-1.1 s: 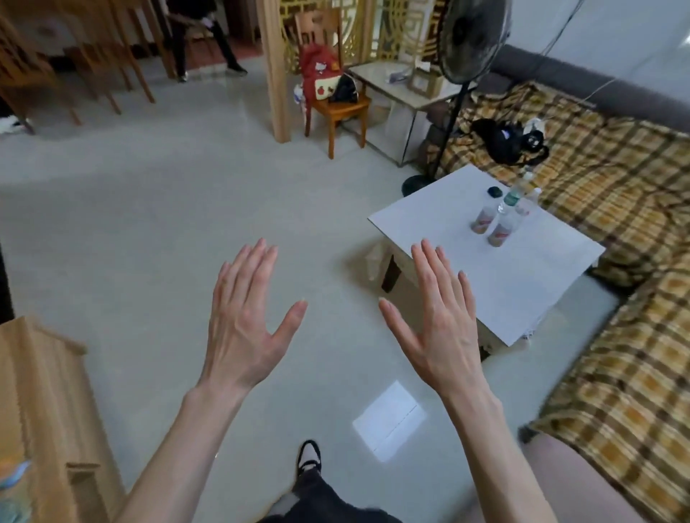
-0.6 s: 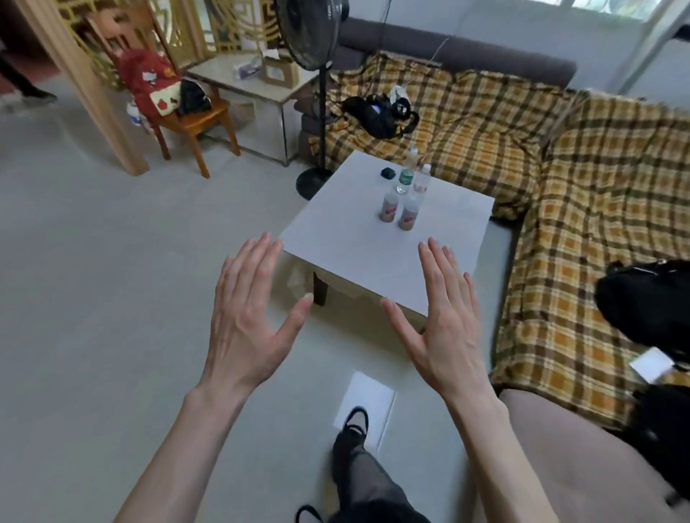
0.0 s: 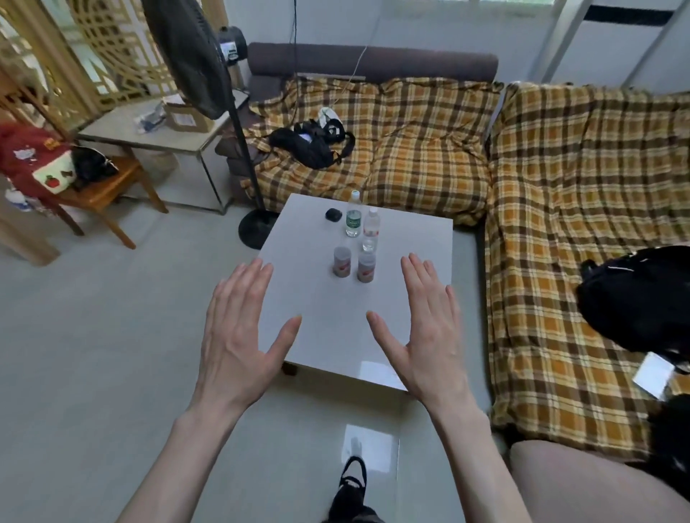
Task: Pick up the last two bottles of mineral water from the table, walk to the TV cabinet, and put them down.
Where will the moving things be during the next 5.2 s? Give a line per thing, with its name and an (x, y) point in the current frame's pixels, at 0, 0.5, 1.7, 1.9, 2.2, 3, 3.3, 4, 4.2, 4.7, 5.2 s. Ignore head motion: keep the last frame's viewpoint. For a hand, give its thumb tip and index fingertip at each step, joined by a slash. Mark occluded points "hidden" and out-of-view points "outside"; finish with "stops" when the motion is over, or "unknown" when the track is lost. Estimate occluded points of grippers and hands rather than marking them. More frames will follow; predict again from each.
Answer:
water bottle with green label: (354, 216) (354, 216) (354, 216) (354, 216) (354, 216) (358, 211) (369, 192) (444, 262) (491, 322) outside outside
water bottle with red and white label: (371, 230) (371, 230) (371, 230) (371, 230) (371, 230) (383, 210) (397, 197) (481, 312) (523, 409) outside hidden
left hand: (291, 313)/(265, 263) (301, 229)/(284, 198) (353, 181)/(350, 168) (358, 194)/(356, 183) (356, 208)/(359, 194) (361, 191)/(360, 186) (373, 170)/(372, 164) (457, 239)/(460, 227) (516, 308)/(521, 291) outside unknown
right hand: (377, 310)/(410, 261) (368, 217)/(395, 183) (367, 186)/(381, 170) (368, 198)/(379, 184) (368, 215)/(373, 209) (383, 193)/(391, 195) (398, 176)/(405, 178) (496, 280)/(513, 291) (549, 383)/(577, 410) outside unknown

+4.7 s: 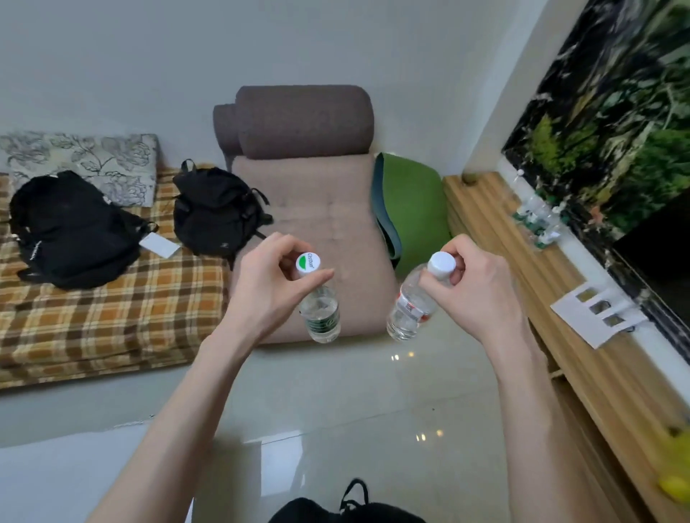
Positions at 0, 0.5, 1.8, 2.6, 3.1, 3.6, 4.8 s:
water bottle with green label: (318, 305) (461, 241) (598, 156) (624, 160) (615, 183) (590, 210) (571, 234)
water bottle with red and white label: (416, 302) (537, 256) (633, 178) (652, 168) (631, 191) (598, 222) (580, 238)
left hand: (331, 273)/(312, 266) (478, 221)/(467, 209) (611, 156)/(605, 144) (632, 160)/(636, 155) (614, 187)/(620, 183) (589, 213)/(596, 210) (567, 236)/(575, 232)
right hand: (426, 276)/(445, 268) (549, 238)/(567, 233) (635, 171)/(649, 172) (658, 163)/(669, 170) (633, 192)/(640, 195) (594, 225)/(603, 224) (579, 241)/(585, 241)

